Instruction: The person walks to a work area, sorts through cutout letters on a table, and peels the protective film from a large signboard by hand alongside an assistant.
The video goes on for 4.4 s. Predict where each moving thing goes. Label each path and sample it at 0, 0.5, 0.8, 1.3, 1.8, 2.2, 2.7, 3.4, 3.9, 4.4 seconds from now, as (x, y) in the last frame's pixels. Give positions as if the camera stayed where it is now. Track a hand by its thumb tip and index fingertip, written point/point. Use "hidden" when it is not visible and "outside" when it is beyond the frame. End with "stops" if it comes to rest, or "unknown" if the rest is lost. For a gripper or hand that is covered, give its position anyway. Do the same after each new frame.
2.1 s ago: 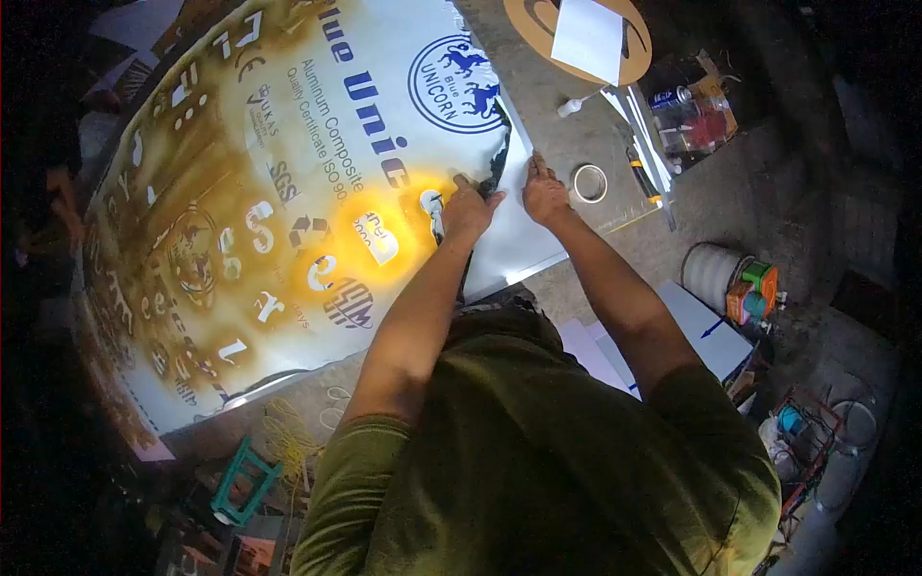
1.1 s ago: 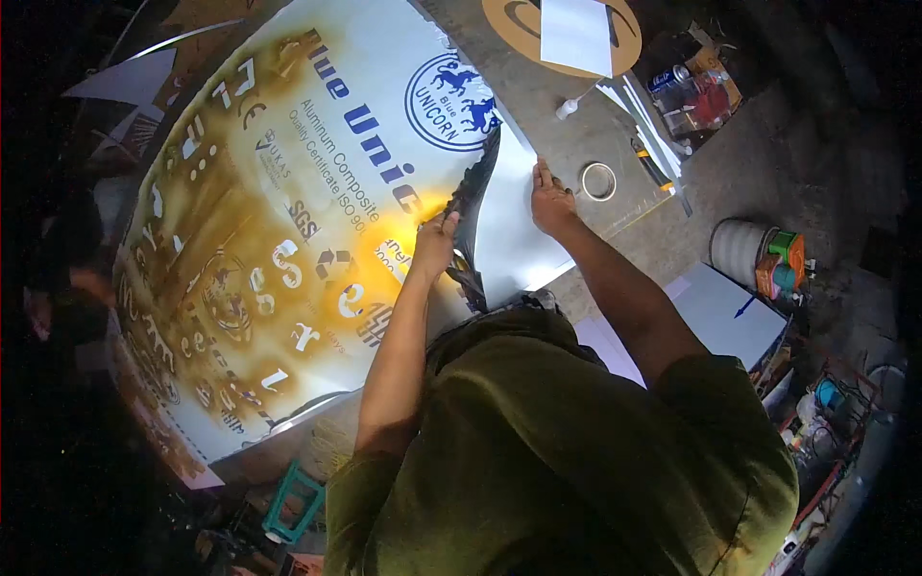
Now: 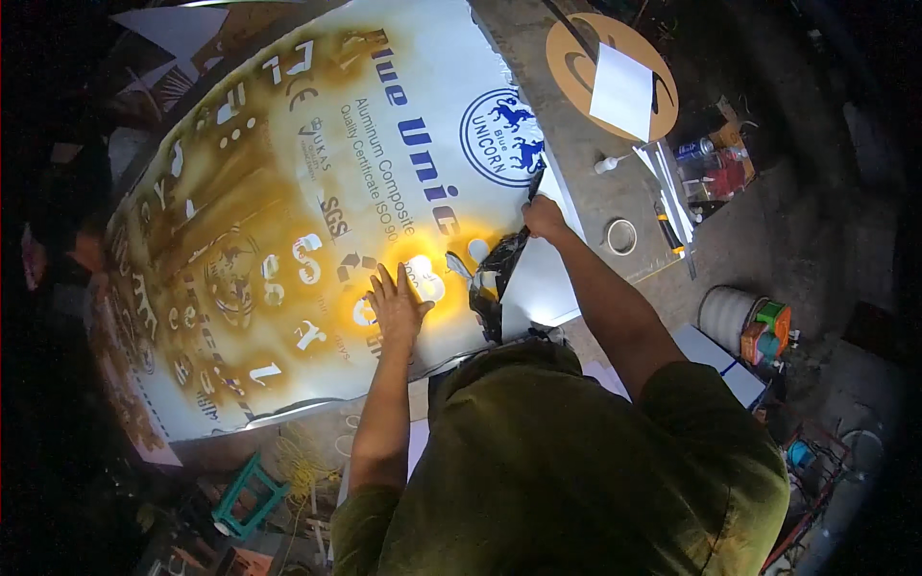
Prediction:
printed protective film with gold paint and black backing: (504, 256) (494, 253) (483, 259) (510, 258) (503, 253) (475, 263) (403, 289) (403, 310) (436, 305) (437, 311)
left hand: (429, 304)/(399, 264) (432, 307)/(402, 266) (431, 307)/(402, 267) (425, 313)/(393, 265) (426, 316)/(397, 264) (428, 316)/(398, 265) (419, 312)/(398, 269) (380, 304)/(414, 288) (425, 314)/(429, 297) (420, 315)/(415, 294)
right hand: (525, 204)/(531, 214) (500, 210)/(508, 215) (479, 226)/(487, 232) (513, 219)/(546, 215) (495, 221)/(510, 220) (468, 242)/(478, 242) (406, 324)/(413, 315) (403, 370)/(410, 347) (500, 325)/(510, 307) (497, 324)/(506, 324)

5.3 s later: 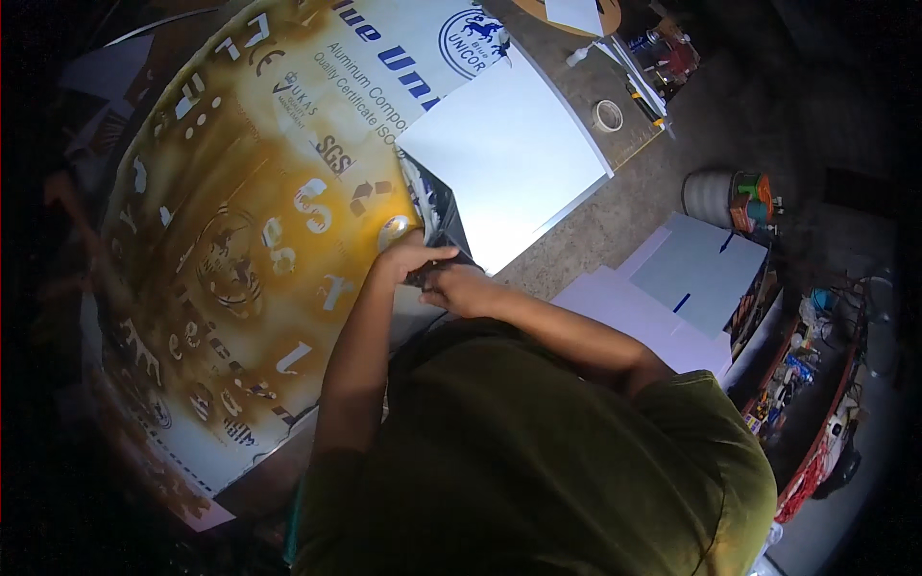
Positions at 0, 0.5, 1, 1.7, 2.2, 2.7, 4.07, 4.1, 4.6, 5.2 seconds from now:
printed protective film with gold paint and black backing: (435, 230) (430, 238) (428, 237) (434, 230) (420, 238) (401, 237) (406, 233) (405, 236) (399, 251) (369, 289)
left hand: (446, 243)/(439, 231) (429, 254)/(419, 239) (425, 256)/(416, 246) (438, 245)/(428, 239) (417, 256)/(410, 250) (430, 275)/(425, 282) (440, 258)/(434, 262) (429, 259)/(423, 266) (396, 269)/(389, 272) (354, 325)/(355, 322)
right hand: (429, 290)/(433, 283) (485, 265)/(494, 227) (530, 195)/(536, 162) (498, 238)/(493, 202) (492, 253)/(500, 193) (511, 242)/(517, 187) (509, 241)/(504, 254) (506, 242)/(503, 255) (494, 244)/(491, 251) (499, 246)/(494, 253)

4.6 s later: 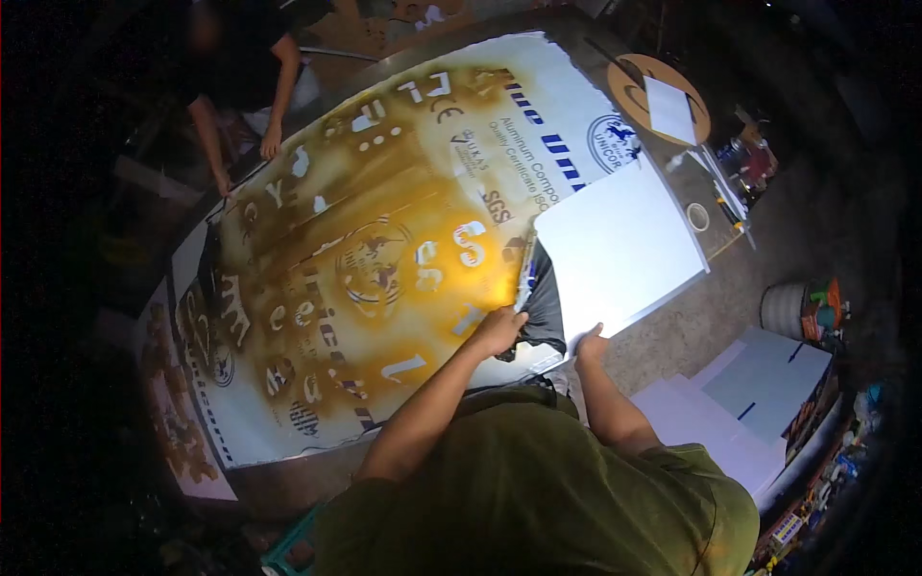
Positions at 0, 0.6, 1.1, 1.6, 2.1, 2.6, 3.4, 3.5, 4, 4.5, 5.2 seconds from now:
printed protective film with gold paint and black backing: (533, 300) (515, 320) (460, 345) (433, 341) (464, 321) (458, 321) (446, 312) (442, 317) (434, 316) (461, 310) (457, 300)
left hand: (528, 312)/(518, 317) (488, 343)/(484, 345) (405, 382)/(410, 376) (360, 365)/(360, 364) (383, 355)/(359, 344) (412, 409)/(380, 386) (415, 406)/(397, 383) (415, 405)/(402, 385) (409, 400)/(389, 379) (441, 401)/(425, 371) (414, 395)/(397, 360)
right hand: (601, 322)/(595, 331) (604, 325)/(597, 332) (607, 328)/(604, 334) (611, 326)/(604, 335) (496, 359)/(527, 352) (503, 361)/(514, 356) (349, 400)/(360, 401) (315, 393)/(330, 399) (405, 377)/(412, 371) (491, 349)/(523, 339) (483, 339)/(487, 350)

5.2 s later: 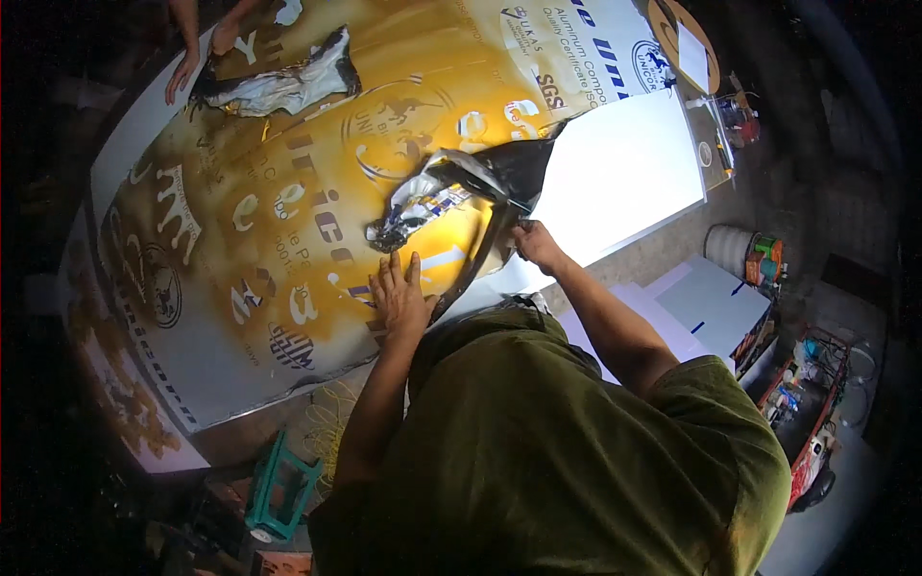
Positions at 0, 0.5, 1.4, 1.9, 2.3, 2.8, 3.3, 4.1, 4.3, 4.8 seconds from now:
printed protective film with gold paint and black backing: (468, 184) (464, 182) (467, 192) (454, 196) (452, 192) (452, 192) (446, 198) (446, 201) (438, 215) (439, 207)
left hand: (433, 296)/(415, 253) (417, 280)/(400, 251) (394, 271)/(361, 223) (388, 274)/(356, 224) (370, 259)/(345, 217) (477, 212)/(437, 169) (488, 212)/(447, 167) (472, 208)/(439, 173) (470, 196)/(442, 163) (530, 197)/(495, 156)
right hand: (514, 228)/(516, 241) (487, 204)/(512, 223) (521, 149)/(527, 156) (497, 153)/(509, 165) (611, 127)/(619, 139) (657, 82)/(671, 96) (646, 85)/(648, 91) (510, 125)/(500, 115) (514, 163)/(499, 150) (528, 181)/(517, 173)

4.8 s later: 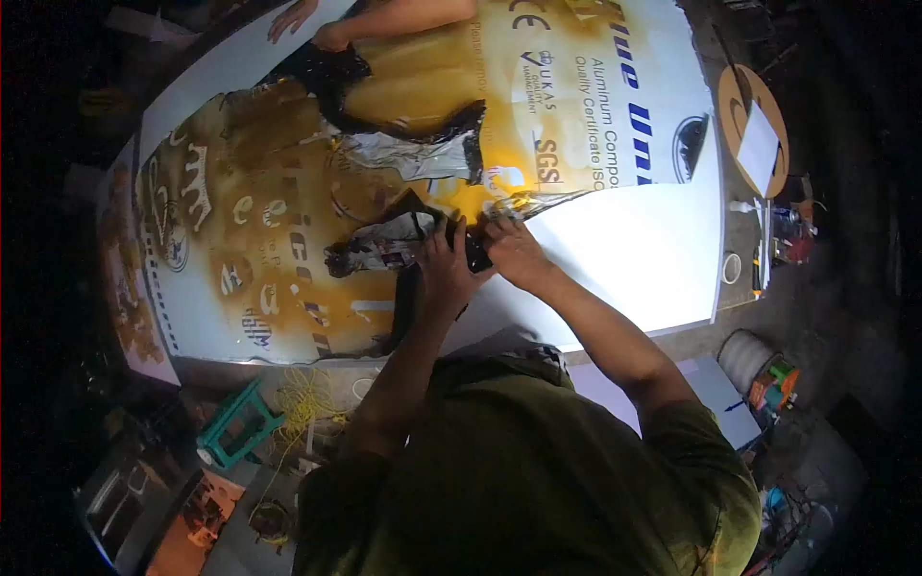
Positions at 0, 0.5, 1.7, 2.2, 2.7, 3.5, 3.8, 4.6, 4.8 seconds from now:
printed protective film with gold paint and black backing: (439, 238) (450, 239) (496, 180) (511, 157) (537, 145) (541, 139) (549, 141) (555, 133) (569, 123)
left hand: (491, 269)/(462, 219) (479, 252)/(472, 238) (508, 241)/(505, 181) (511, 242)/(508, 183) (513, 243)/(508, 183) (515, 241)/(511, 183) (504, 239)/(486, 175) (471, 229)/(437, 195) (470, 225)/(437, 192)
right hand: (496, 251)/(490, 239) (487, 252)/(487, 241) (687, 166)/(685, 165) (663, 140)/(660, 143) (703, 124)/(726, 142) (665, 124)/(668, 134) (688, 115)/(708, 138) (617, 120)/(613, 119) (557, 108)/(555, 111)

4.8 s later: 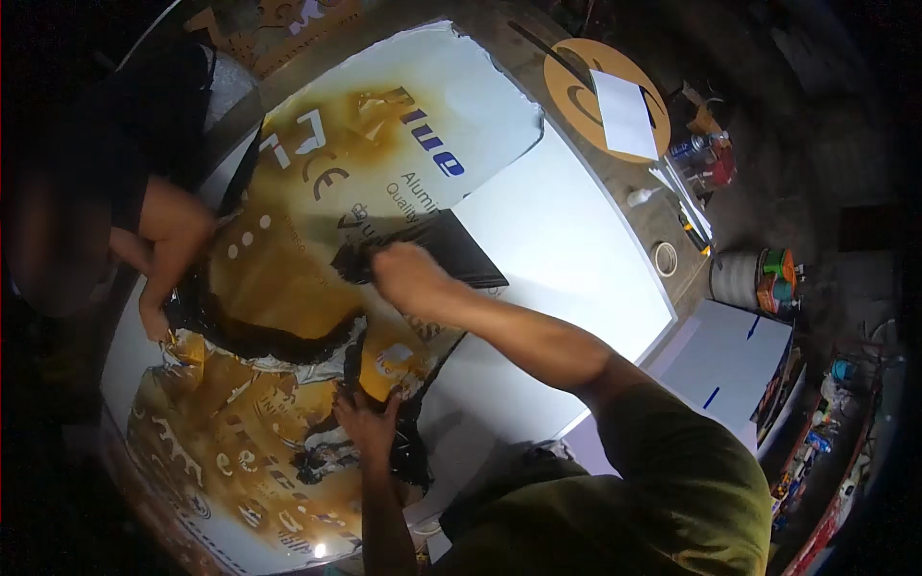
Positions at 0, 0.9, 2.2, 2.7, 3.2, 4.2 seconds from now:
printed protective film with gold paint and black backing: (418, 259) (389, 320) (320, 430) (330, 414) (313, 427) (313, 427)
left hand: (396, 399)/(354, 387) (381, 312)/(367, 300) (272, 474)/(275, 458) (302, 457)/(296, 454) (322, 529)/(314, 532) (354, 574)/(353, 575)
right hand: (389, 271)/(391, 273) (396, 352)/(405, 311) (553, 384)/(572, 329) (539, 383)/(551, 336) (443, 419)/(452, 391) (398, 468)/(392, 454)

